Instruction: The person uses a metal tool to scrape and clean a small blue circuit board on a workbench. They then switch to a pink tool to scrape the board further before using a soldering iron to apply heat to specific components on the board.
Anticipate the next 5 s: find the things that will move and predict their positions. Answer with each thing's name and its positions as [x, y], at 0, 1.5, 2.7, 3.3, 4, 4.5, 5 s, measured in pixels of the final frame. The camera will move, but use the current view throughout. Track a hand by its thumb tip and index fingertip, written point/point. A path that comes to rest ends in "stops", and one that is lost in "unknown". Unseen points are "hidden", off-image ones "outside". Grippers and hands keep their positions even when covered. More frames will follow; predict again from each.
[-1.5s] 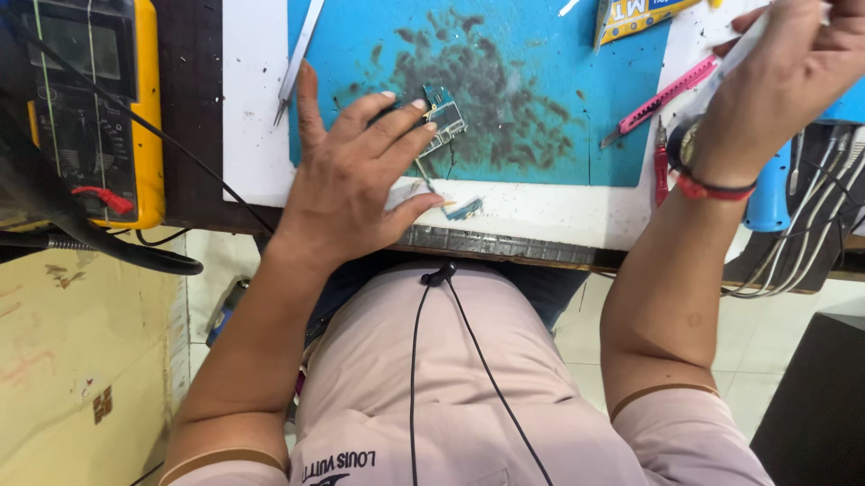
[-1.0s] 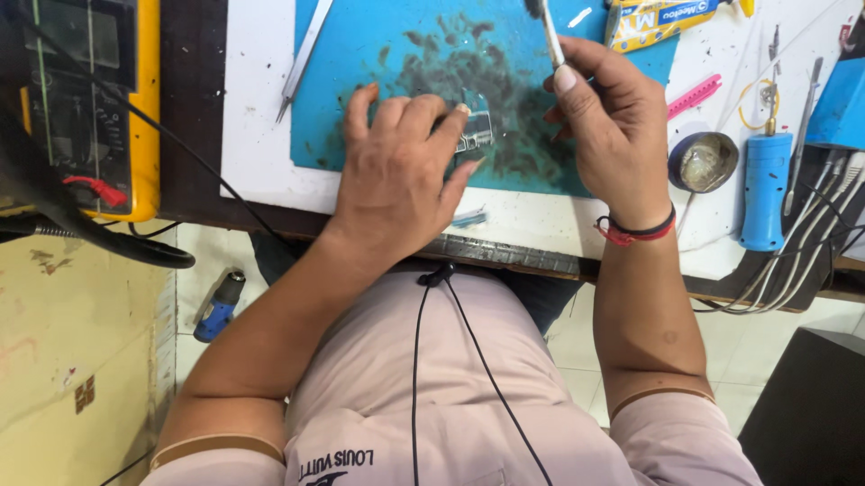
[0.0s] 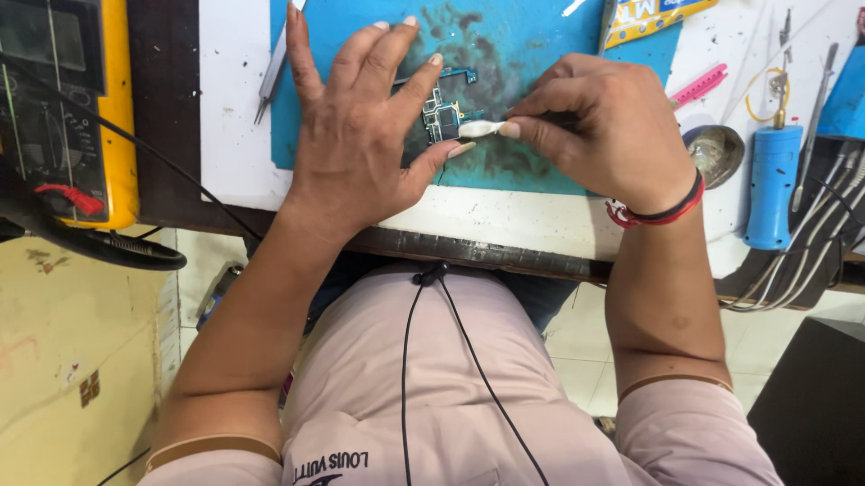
small blue circuit board: [438, 119] [435, 113] [437, 106] stops
white toothbrush: [511, 128] [494, 126] [502, 94] [504, 116] [462, 87] stops
left hand: [453, 152]/[429, 68] [449, 146]/[433, 69] [442, 134]/[423, 67] stops
right hand: [504, 130]/[515, 114] [491, 127]/[510, 115] [524, 107]/[507, 93] [477, 104]/[479, 98] [476, 104]/[469, 99] [472, 109]/[470, 100] [472, 110]/[471, 99]

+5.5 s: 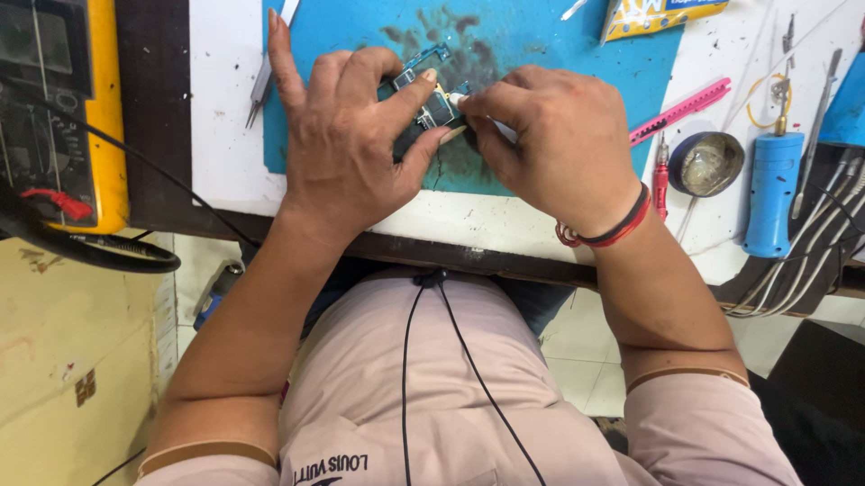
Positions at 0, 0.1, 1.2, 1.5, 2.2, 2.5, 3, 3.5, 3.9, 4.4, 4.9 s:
white toothbrush: [500, 126] [510, 121] [475, 97] [470, 108] [479, 95] [480, 96] [470, 103] [481, 87] [467, 97] [464, 103] [451, 114]
right hand: [476, 118]/[470, 104] [479, 115]/[475, 100] [504, 116]/[484, 106] [504, 116]/[480, 112] [518, 112]/[481, 105] [519, 112]/[479, 108] [513, 113]/[474, 109] [520, 101]/[481, 99] [508, 105]/[469, 104] [499, 112]/[468, 105] [495, 125]/[459, 116]

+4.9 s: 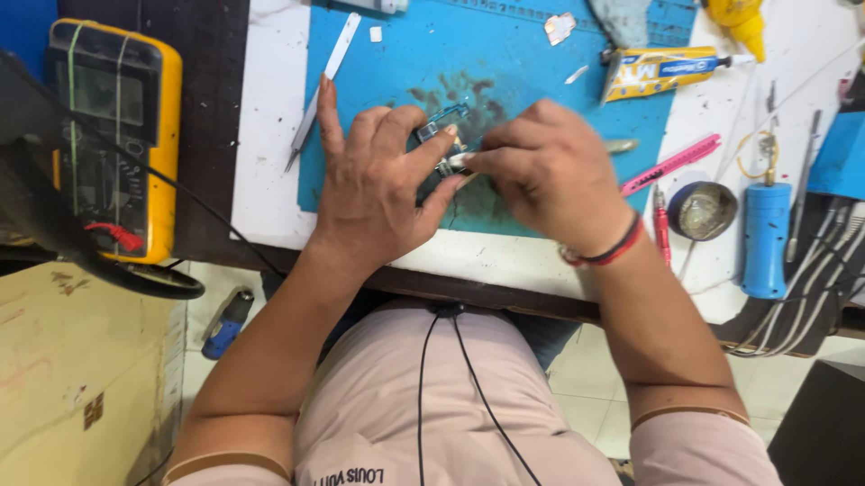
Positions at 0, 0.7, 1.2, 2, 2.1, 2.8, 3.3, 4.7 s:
white toothbrush: [466, 161] [478, 157] [606, 143] [506, 125] [503, 129] [621, 142] [491, 161] [627, 145]
right hand: [504, 170]/[473, 162] [514, 169]/[485, 161] [495, 171]/[468, 163] [528, 128]/[514, 119] [528, 133]/[510, 125] [508, 163]/[488, 157] [516, 166]/[489, 158] [509, 164]/[490, 160]

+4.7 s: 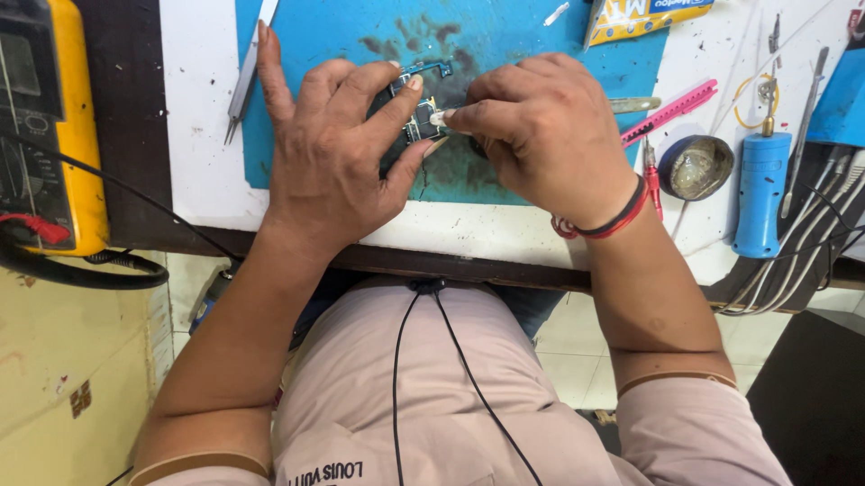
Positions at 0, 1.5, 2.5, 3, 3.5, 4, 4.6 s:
white toothbrush: [619, 105] [585, 40] stops
pink utility knife: [662, 116] [662, 116] [595, 128] [490, 191] [530, 173] [516, 221] [537, 109]
left hand: [422, 148]/[411, 95] [430, 149]/[406, 93] [433, 153]/[410, 105] [456, 226]/[437, 171] [371, 176]/[360, 185] [467, 229]/[449, 179] [434, 171]/[436, 124]
right hand: [487, 130]/[464, 127] [650, 115]/[669, 71] [599, 126]/[606, 124] [502, 197]/[502, 185] [528, 178]/[529, 165] [488, 220]/[499, 208] [539, 115]/[545, 106]

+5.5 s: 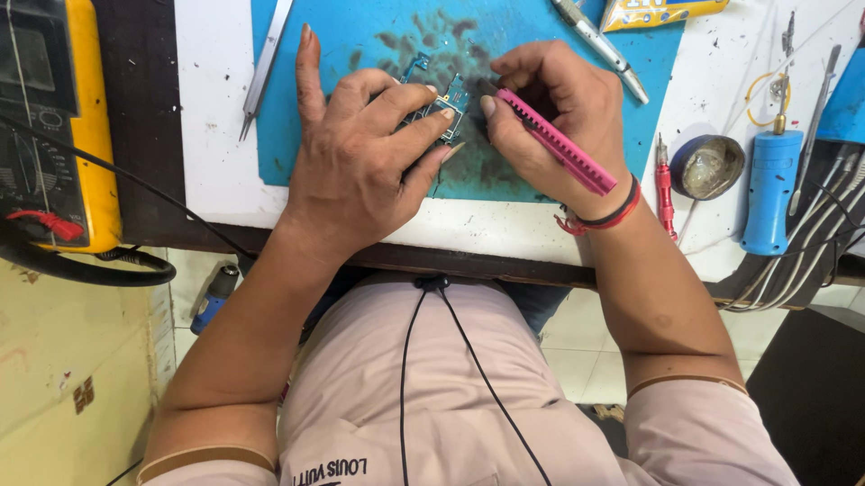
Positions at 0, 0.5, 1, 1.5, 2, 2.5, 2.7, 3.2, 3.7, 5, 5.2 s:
pink utility knife: [551, 136] [552, 134] [549, 134] [545, 135] [543, 143] [539, 147] [537, 148] [534, 161] [536, 152] [556, 135] [554, 138]
right hand: [496, 102]/[504, 81] [479, 112]/[489, 101] [478, 111]/[486, 102] [479, 109]/[487, 101] [479, 115]/[486, 104] [479, 118]/[487, 109] [480, 119]/[486, 105] [478, 126]/[483, 116] [484, 122]/[485, 108] [482, 109]/[490, 101] [479, 114]/[487, 105]

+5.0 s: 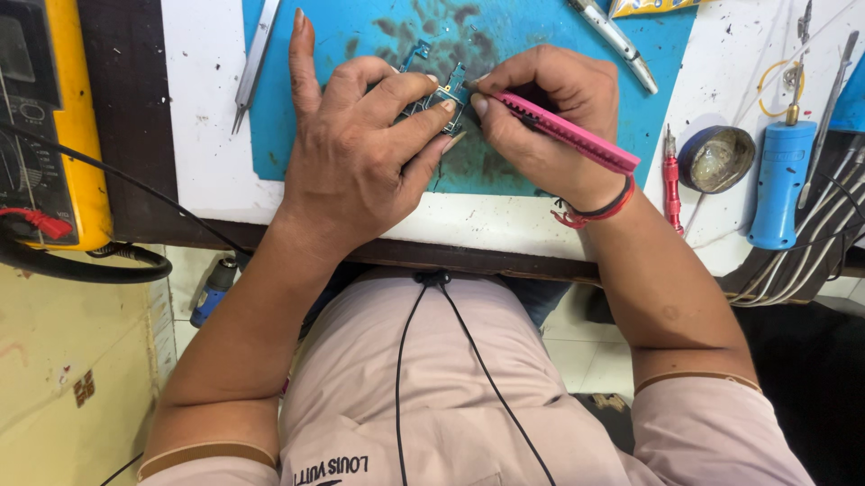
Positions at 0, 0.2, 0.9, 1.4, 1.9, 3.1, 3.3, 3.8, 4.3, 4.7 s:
left hand: [439, 141]/[444, 113] [439, 142]/[444, 115] [440, 142]/[445, 114] [437, 142]/[445, 114] [420, 143]/[428, 114] [435, 144]/[440, 116] stops
right hand: [481, 99]/[490, 89] [478, 103]/[487, 94] [479, 100]/[488, 94] [487, 88]/[493, 72] [495, 95]/[511, 82] [464, 100]/[472, 90] [464, 100]/[473, 93] [465, 102]/[474, 96] stops

